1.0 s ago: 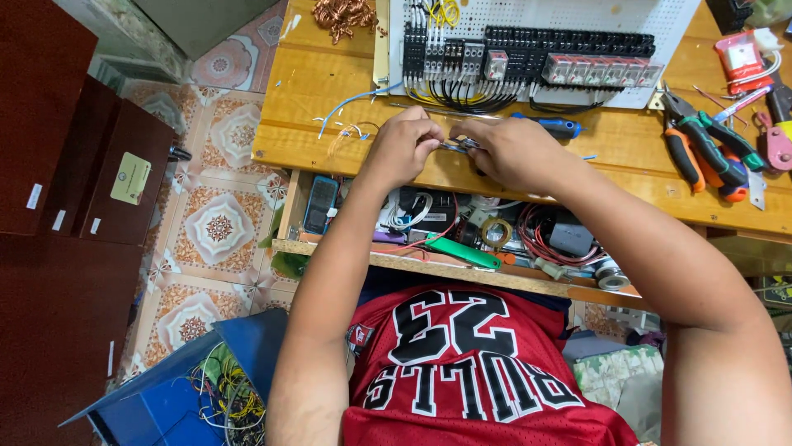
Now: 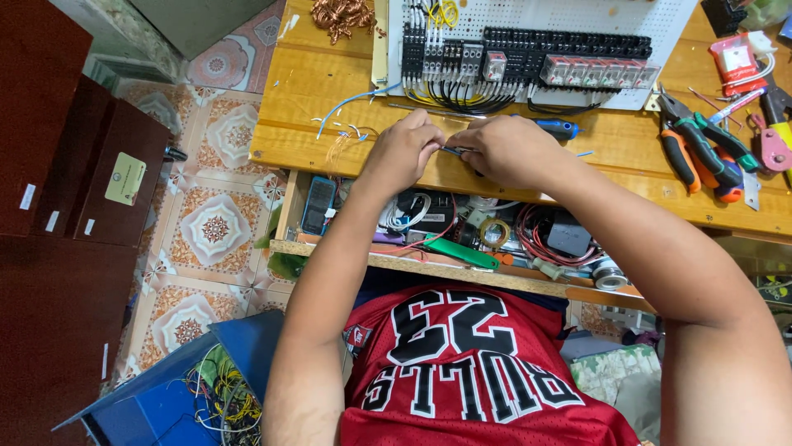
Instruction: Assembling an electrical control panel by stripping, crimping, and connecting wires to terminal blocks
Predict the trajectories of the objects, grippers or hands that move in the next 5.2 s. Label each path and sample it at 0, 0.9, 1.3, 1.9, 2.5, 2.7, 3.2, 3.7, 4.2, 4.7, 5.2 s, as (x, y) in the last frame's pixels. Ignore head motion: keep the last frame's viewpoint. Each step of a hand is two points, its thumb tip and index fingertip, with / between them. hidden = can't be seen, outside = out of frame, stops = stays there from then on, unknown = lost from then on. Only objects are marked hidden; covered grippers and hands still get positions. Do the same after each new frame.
left hand: (436, 145)/(437, 146) (435, 145)/(440, 143) (435, 146)/(436, 147) (434, 146)/(437, 146) (444, 146)/(442, 145) (443, 146)/(442, 145) (443, 145)/(442, 145) (442, 145)/(441, 144) (444, 145)/(441, 146) (453, 152)/(452, 147) (452, 152)/(451, 150)
right hand: (466, 155)/(459, 148) (466, 155)/(465, 154) (468, 156)/(465, 154) (468, 158)/(461, 155) (467, 156)/(471, 162) (468, 156)/(471, 162) (476, 157)/(469, 156) (481, 157)/(472, 156) (485, 159)/(474, 155) (479, 163)/(470, 158) (481, 159)/(479, 162)

